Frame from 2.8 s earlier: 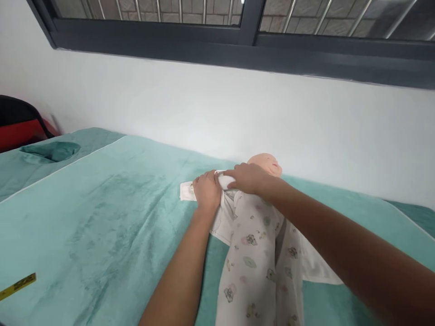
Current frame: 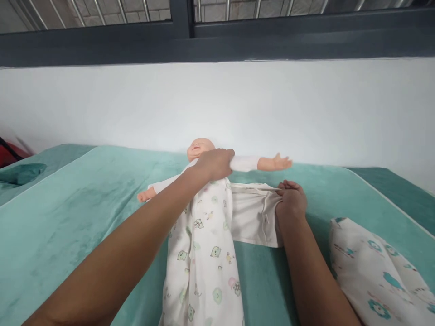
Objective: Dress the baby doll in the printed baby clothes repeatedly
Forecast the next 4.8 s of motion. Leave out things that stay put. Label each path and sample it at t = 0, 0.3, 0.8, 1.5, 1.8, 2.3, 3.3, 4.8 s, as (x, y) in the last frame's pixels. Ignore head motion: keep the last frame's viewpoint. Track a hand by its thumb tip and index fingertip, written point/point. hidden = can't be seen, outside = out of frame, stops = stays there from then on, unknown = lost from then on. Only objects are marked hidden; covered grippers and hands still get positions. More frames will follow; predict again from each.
baby doll: (203, 177) (210, 180) (214, 183) stops
white baby shirt with pastel print: (252, 213) (254, 215) (265, 214) stops
baby pants with pastel animal print: (203, 249) (203, 249) (206, 243) (204, 272) (206, 282) (201, 299) outside hidden
left hand: (229, 172)/(231, 168) (241, 181)/(244, 175) (204, 181)/(199, 173) (203, 191)/(193, 201) (194, 224)/(187, 216) (183, 237)/(180, 236) (171, 293)/(160, 295) outside

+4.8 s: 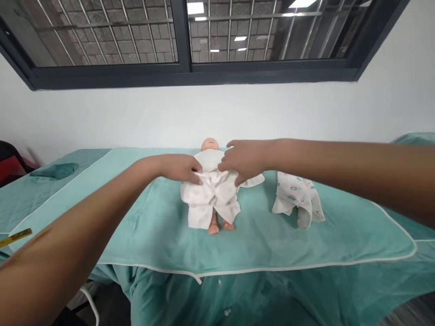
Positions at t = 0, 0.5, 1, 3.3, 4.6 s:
baby doll: (211, 161) (211, 161) (211, 161) (190, 151) (148, 160)
white baby shirt with pastel print: (250, 181) (250, 181) (250, 181) (250, 181) (210, 190)
baby pants with pastel animal print: (211, 196) (225, 182) (228, 190) (180, 199) (191, 199)
left hand: (203, 186)/(197, 183) (204, 130)/(196, 128) unknown
right hand: (221, 168)/(225, 162) (226, 142)/(226, 133) (235, 115)/(253, 126) (188, 136)/(190, 138) (209, 181)/(207, 184)

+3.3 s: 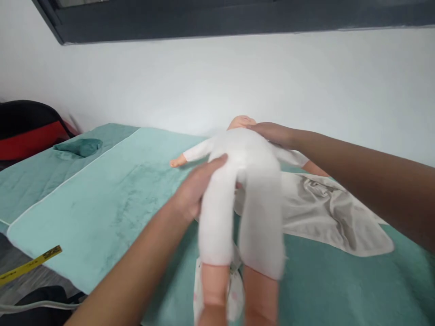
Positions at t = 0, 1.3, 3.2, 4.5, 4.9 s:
baby doll: (243, 156) (176, 159) stops
white baby shirt with pastel print: (316, 210) (252, 213) (265, 259) outside hidden
baby pants with pastel animal print: (231, 288) (259, 298) outside outside hidden
left hand: (227, 158)/(236, 169) (264, 229)/(288, 210) unknown
right hand: (247, 131)/(246, 132) (300, 253)/(288, 252) outside outside/(325, 291) outside

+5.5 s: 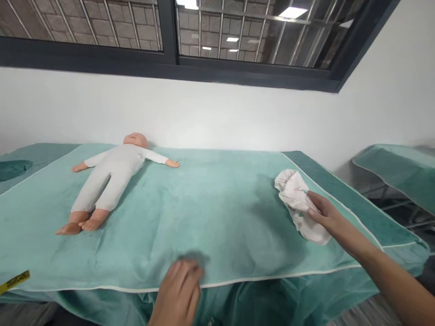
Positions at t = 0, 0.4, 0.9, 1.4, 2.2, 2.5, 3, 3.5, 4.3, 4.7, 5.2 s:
white baby shirt with teal print: (300, 205) (289, 199) (229, 185) (228, 197) (231, 186) (246, 188) (246, 199) (254, 201) (208, 215) (159, 238) (179, 184)
baby pants with teal print: (309, 222) (299, 216) (221, 203) (219, 205) (217, 203) (207, 204) (207, 205) (315, 200) (303, 210) stops
left hand: (198, 267)/(206, 261) (211, 209)/(216, 208) (212, 207)/(208, 196) (215, 210)/(209, 191) (212, 216)/(214, 210) (195, 205)/(194, 203) (199, 208)/(197, 201) (225, 194)/(222, 194) (222, 166)/(233, 165) (176, 162)/(192, 162) (121, 165)/(142, 152)
right hand: (305, 208)/(305, 194) (290, 199)/(282, 186) (240, 181)/(236, 178) (248, 193)/(251, 173) (275, 169)/(274, 169) (323, 175)/(305, 168) (224, 232)/(230, 193) (314, 205)/(318, 193) (218, 188)/(207, 163) (195, 185)/(206, 176) (250, 164)/(236, 161)

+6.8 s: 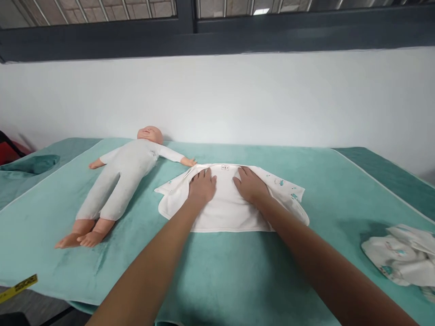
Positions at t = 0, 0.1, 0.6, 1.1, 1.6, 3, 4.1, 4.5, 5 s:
left hand: (215, 177)/(210, 170) (215, 177)/(210, 170) (187, 193)/(193, 187) (159, 177)/(159, 172) (159, 185)/(168, 176) (180, 228)/(186, 229) (176, 232)/(183, 237) stops
right hand: (237, 178)/(238, 169) (236, 179)/(238, 171) (219, 193)/(222, 181) (212, 183)/(216, 173) (217, 180)/(218, 173) (275, 238)/(268, 239) (301, 177)/(302, 170) (259, 182)/(257, 175) (256, 185)/(258, 175)

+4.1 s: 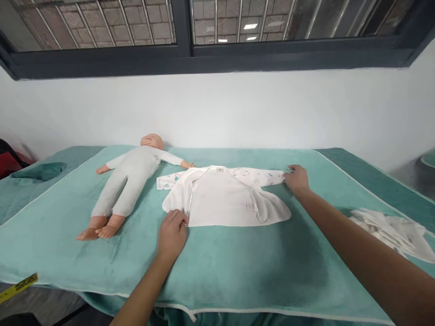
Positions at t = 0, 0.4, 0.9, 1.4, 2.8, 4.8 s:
left hand: (180, 223)/(186, 227) (180, 222)/(187, 226) (178, 223)/(185, 227) (179, 225)/(187, 228) (178, 226)/(187, 227) (125, 159)/(137, 170)
right hand: (285, 174)/(287, 168) (250, 179)/(249, 174) (248, 182)/(250, 174) (235, 186)/(234, 180) (214, 201)/(219, 188) (147, 142)/(157, 148)

